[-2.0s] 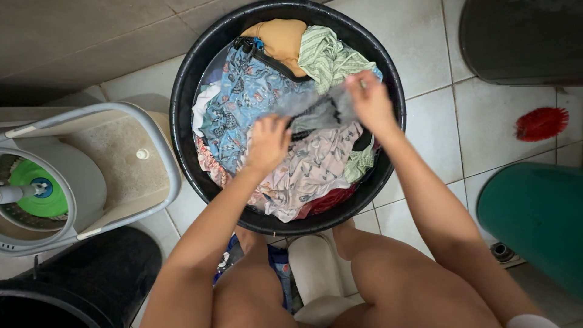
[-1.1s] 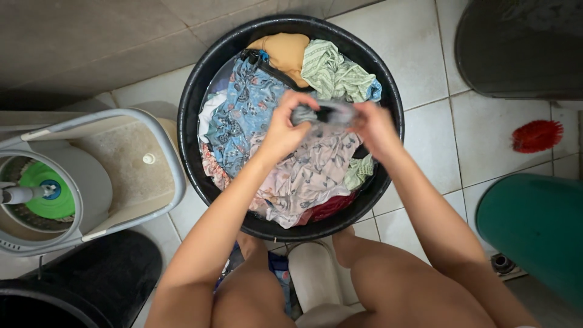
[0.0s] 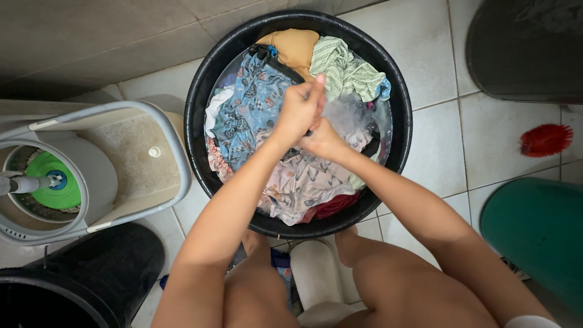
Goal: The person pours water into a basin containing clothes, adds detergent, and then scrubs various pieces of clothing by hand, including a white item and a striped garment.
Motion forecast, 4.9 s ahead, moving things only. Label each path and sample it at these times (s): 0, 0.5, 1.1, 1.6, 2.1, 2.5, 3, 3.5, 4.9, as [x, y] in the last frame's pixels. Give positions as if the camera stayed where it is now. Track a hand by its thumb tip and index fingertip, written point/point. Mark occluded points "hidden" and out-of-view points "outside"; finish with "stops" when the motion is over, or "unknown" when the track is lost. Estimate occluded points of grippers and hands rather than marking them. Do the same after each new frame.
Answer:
gray and black sock: [309, 128] [296, 114] [154, 180] [102, 273] [102, 273] hidden hidden hidden hidden
black sock: [372, 144] [372, 144] [372, 144] [372, 144] [372, 144] [372, 144] [362, 129] [312, 116] [321, 122]
left hand: [321, 78]/[320, 105] [281, 72]/[293, 93] [85, 265]/[81, 257] [103, 278]/[72, 281] [241, 174]/[228, 160] [296, 149]/[294, 135] [332, 124]/[328, 113] [297, 127]/[291, 113] [319, 113]/[320, 101]
right hand: [291, 139]/[293, 130] [277, 145]/[276, 121] [150, 217]/[143, 196] [184, 219]/[183, 203] [342, 123]/[337, 116] [380, 126]/[387, 111] [382, 127]/[379, 123] [335, 125]/[334, 106] [330, 122]/[341, 107]

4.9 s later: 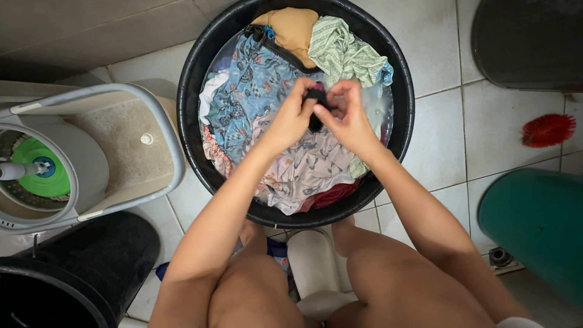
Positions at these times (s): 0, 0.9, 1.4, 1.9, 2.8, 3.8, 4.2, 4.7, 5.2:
black sock: [316, 107] [309, 111] [329, 96] [325, 114] [317, 117] [300, 114] [278, 139] [249, 180] [112, 281]
left hand: [314, 98]/[315, 86] [293, 117]/[300, 106] [319, 80]/[317, 69] [311, 130]/[308, 109] [310, 121]/[321, 100] [310, 81]/[315, 105] [196, 71]/[253, 115] [140, 160]/[199, 185] outside/[30, 275]
right hand: [325, 107]/[336, 92] [323, 105]/[318, 101] [328, 113]/[342, 113] [336, 98]/[342, 90] [327, 106]/[294, 102] [276, 143]/[277, 129] [262, 160]/[267, 140] [245, 211]/[259, 195] outside/[68, 294]

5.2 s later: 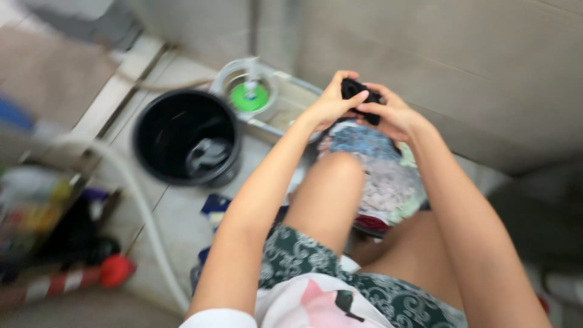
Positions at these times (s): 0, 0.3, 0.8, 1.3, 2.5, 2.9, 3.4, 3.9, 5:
black sock: [361, 98] [270, 104] [210, 121] [212, 153] hidden hidden hidden hidden hidden
blue patterned underwear: [362, 142] [362, 142] [362, 142] [362, 142] [366, 134] [389, 139] [379, 141] [370, 156] [364, 160]
multicolored striped garment: [343, 128] [343, 128] [343, 128] [343, 128] [343, 128] [343, 128] [343, 128] [348, 135] [415, 132]
left hand: [363, 93]/[355, 78] [255, 108]/[247, 90] [208, 142]/[183, 130] [259, 139]/[255, 128] [342, 150]/[341, 143] [354, 146]/[353, 144] [347, 135]/[354, 121] [349, 144]/[344, 134] [388, 132]/[384, 128]
right hand: [361, 108]/[361, 87] [286, 100]/[281, 88] [230, 100]/[223, 85] [345, 102]/[343, 102] [386, 147]/[389, 144] [424, 160]/[422, 157] [394, 151]/[401, 141] [369, 166]/[372, 154] [445, 130]/[447, 123]

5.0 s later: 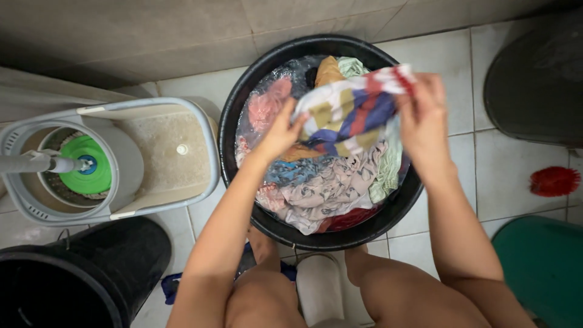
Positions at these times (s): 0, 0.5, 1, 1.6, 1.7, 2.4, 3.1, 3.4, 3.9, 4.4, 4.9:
multicolored striped garment: [351, 111] [425, 132] [317, 123] [330, 120] [332, 120] [398, 135] [314, 128] [320, 122] [362, 135] [345, 139] [320, 132]
left hand: [310, 113]/[303, 102] [329, 157]/[319, 144] [331, 152]/[326, 121] [325, 139]/[320, 114] [320, 144]/[312, 117] [275, 156]/[269, 151] [314, 155]/[309, 124] [316, 147]/[306, 114] [297, 122]/[291, 105] [343, 137]/[345, 123] [288, 112]/[303, 107]
right hand: [401, 92]/[401, 74] [514, 112]/[501, 121] [343, 125]/[353, 112] [348, 112]/[357, 102] [366, 108]/[368, 108] [515, 82]/[500, 88] [340, 123]/[348, 108] [337, 112]/[347, 102] [410, 116]/[399, 108] [357, 103]/[327, 102] [335, 112]/[329, 106]

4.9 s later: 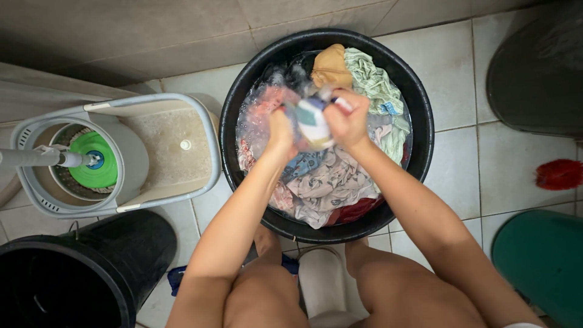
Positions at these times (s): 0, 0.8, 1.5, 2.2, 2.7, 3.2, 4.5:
multicolored striped garment: [312, 121] [321, 119] [323, 119] [298, 155] [297, 177] [293, 183] [137, 201]
left hand: [286, 106]/[301, 101] [290, 171]/[304, 95] [316, 83]/[336, 89] [340, 155]/[339, 168] [336, 187]/[324, 178] [333, 178]/[319, 169] outside
right hand: [329, 103]/[324, 98] [364, 81]/[331, 80] [329, 133]/[343, 137] outside outside outside [138, 279]/[140, 241]

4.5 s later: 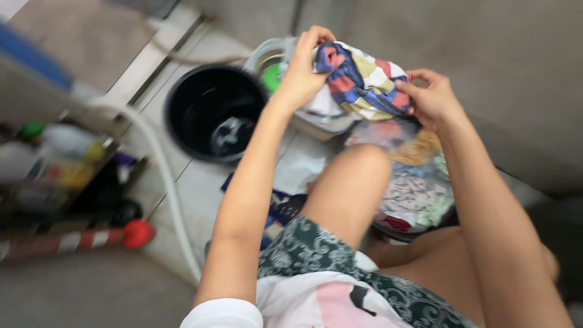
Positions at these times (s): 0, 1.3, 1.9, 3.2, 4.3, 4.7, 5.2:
multicolored striped garment: [363, 82] [231, 124] stops
salmon pink underwear: [375, 135] [375, 135] [377, 141] [412, 129] [413, 133] [409, 129] [392, 151]
left hand: [338, 62]/[328, 43] [367, 145]/[368, 138] [365, 146]/[374, 131] [392, 116]/[394, 119] [397, 119]/[396, 123] [405, 110]/[399, 118] [360, 157]/[364, 155]
right hand: [397, 82]/[400, 76] [423, 148]/[421, 147] [386, 136]/[387, 122] [446, 124]/[443, 123] [433, 117]/[439, 120] [445, 118]/[453, 121] [385, 148]/[388, 146]

